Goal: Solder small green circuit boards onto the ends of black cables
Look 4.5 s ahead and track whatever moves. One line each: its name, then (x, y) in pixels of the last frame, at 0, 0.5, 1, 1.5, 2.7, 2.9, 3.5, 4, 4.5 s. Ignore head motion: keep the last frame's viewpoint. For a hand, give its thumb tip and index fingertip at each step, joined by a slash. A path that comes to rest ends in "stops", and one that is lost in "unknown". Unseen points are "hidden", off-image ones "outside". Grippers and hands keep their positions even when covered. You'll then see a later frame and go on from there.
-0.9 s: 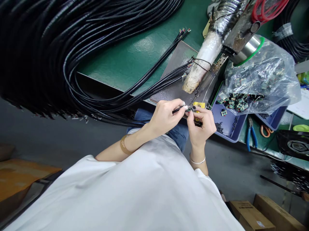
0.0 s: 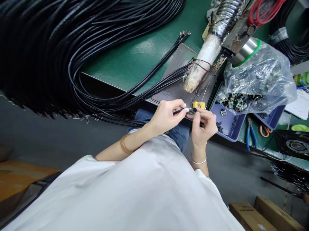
small green circuit board: (192, 111) (187, 142) (191, 123) (190, 114) (190, 112) (192, 109) (194, 103) stops
black cable: (177, 112) (181, 137) (176, 117) (174, 118) (176, 111) (177, 108) stops
left hand: (186, 111)/(182, 114) (180, 136)/(175, 139) (184, 119)/(180, 124) (185, 119)/(185, 117) (187, 114)/(186, 116) (189, 111)/(187, 111) (187, 107)/(189, 106) stops
right hand: (197, 114)/(197, 114) (221, 118)/(219, 119) (223, 114)/(224, 116) (192, 119)/(189, 120) (190, 120)/(190, 123) (193, 116)/(195, 118) (193, 109)/(192, 110) (193, 109)/(193, 111) (194, 111)/(195, 115)

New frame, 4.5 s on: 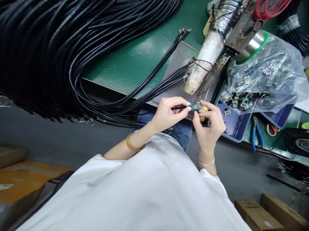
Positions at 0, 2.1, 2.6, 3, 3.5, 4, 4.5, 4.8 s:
small green circuit board: (197, 107) (169, 132) stops
black cable: (179, 108) (145, 130) (145, 130) (145, 130) (145, 130) hidden hidden hidden
small green circuit board: (227, 112) (227, 112) (227, 112) (227, 112) (227, 112) (226, 114) (191, 123) (190, 122)
black cable: hidden hidden hidden (174, 80) (168, 99) (169, 128) (181, 117) (178, 115)
left hand: (189, 110)/(190, 110) (142, 125)/(142, 125) (131, 149)/(128, 152) (172, 85)/(174, 81) (177, 100)/(178, 95) (175, 128)/(175, 132) (191, 124)/(186, 123) (189, 120)/(182, 121)
right hand: (196, 114)/(197, 117) (191, 140)/(190, 139) (224, 125)/(220, 123) (218, 122)/(217, 121) (225, 129)/(221, 125) (227, 116)/(228, 120) (192, 124)/(193, 129) (193, 129)/(194, 130)

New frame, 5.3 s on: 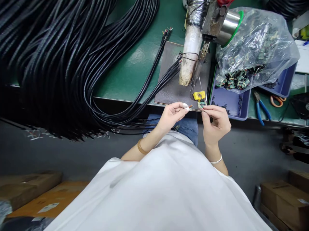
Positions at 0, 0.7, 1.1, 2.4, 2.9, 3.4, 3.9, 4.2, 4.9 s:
small green circuit board: (202, 105) (195, 107) (197, 107) (194, 94) (193, 95) (193, 95) (193, 94) (194, 92) (194, 92)
black cable: (181, 109) (180, 110) (178, 110) (178, 99) (178, 101) (179, 100) (179, 99) stops
left hand: (190, 109)/(188, 110) (191, 109)/(189, 111) (190, 108)/(186, 110) (191, 94)/(188, 101) (190, 97)/(187, 104) (192, 95)/(187, 103) stops
right hand: (201, 113)/(202, 113) (198, 112)/(200, 114) (200, 114)/(201, 114) (196, 105)/(195, 107) (196, 106)/(196, 110) (196, 103)/(196, 107) stops

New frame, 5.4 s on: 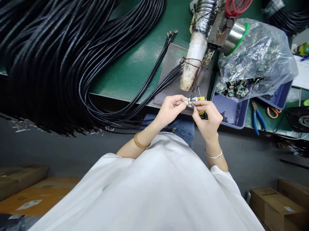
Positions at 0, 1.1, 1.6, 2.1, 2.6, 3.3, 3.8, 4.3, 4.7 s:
small green circuit board: (194, 99) (191, 102) (194, 110) (188, 112) (189, 114) (193, 112) (193, 113) (194, 114) (193, 116)
black cable: (178, 103) (178, 105) (176, 112) (173, 114) (175, 115) (176, 114) (176, 115) (176, 116) (178, 119)
left hand: (189, 103)/(186, 108) (189, 106)/(187, 109) (186, 111)/(185, 112) (187, 113)/(184, 115) (189, 116)/(186, 117) (188, 114)/(185, 116) (190, 117)/(186, 117) (190, 118)/(187, 118) (190, 122)/(190, 122)
right hand: (196, 109)/(195, 112) (195, 110)/(194, 113) (198, 112)/(199, 113) (190, 119)/(188, 109) (191, 118)/(188, 111) (199, 120)/(197, 113) (190, 117)/(190, 117) (190, 123)/(188, 122) (193, 118)/(193, 122)

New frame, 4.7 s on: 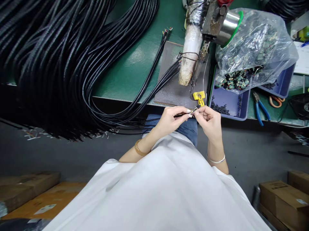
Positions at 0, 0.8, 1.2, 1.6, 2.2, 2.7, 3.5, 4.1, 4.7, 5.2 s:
small green circuit board: (194, 111) (192, 104) (193, 99) (193, 96) (193, 95) (193, 96) (195, 105) (191, 108) (193, 100) (194, 96)
black cable: (179, 115) (178, 105) (179, 97) (179, 95) (179, 95) (179, 96) (177, 108) (175, 110) (177, 100) (177, 98)
left hand: (192, 117)/(192, 116) (189, 106)/(186, 108) (190, 100)/(186, 104) (190, 98)/(187, 102) (188, 98)/(186, 101) (188, 99)/(187, 102) (189, 107)/(186, 107) (191, 113)/(187, 112) (189, 101)/(186, 101) (189, 97)/(187, 101)
right hand: (194, 113)/(194, 117) (195, 110)/(194, 112) (196, 105)/(195, 107) (196, 103)/(196, 104) (196, 105)/(196, 108) (196, 105)/(196, 106) (200, 104)/(201, 104) (194, 109)/(194, 112) (195, 108)/(194, 108) (195, 104)/(195, 105)

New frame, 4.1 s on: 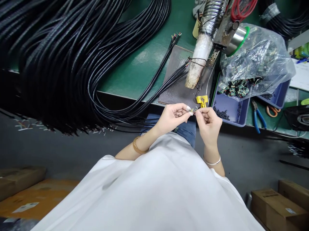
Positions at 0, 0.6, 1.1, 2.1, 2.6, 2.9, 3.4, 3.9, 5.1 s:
small green circuit board: (195, 110) (197, 103) (198, 100) (197, 108) (196, 110) (196, 109) (196, 108) (195, 110) (199, 100)
black cable: (180, 112) (182, 102) (182, 100) (180, 106) (183, 113) (181, 111) (181, 110) (181, 111) (181, 102)
left hand: (195, 115)/(190, 114) (194, 104)/(190, 104) (194, 100)/(191, 103) (191, 107)/(189, 111) (194, 114)/(194, 115) (194, 112)/(192, 113) (195, 111)/(191, 110) (190, 111)/(190, 112) (191, 101)/(193, 102)
right hand: (198, 112)/(197, 115) (198, 111)/(198, 111) (199, 108)/(199, 108) (200, 114)/(200, 115) (195, 111)/(195, 113) (200, 110)/(195, 106) (199, 113)/(197, 108) (195, 115)/(192, 111) (199, 105)/(198, 107)

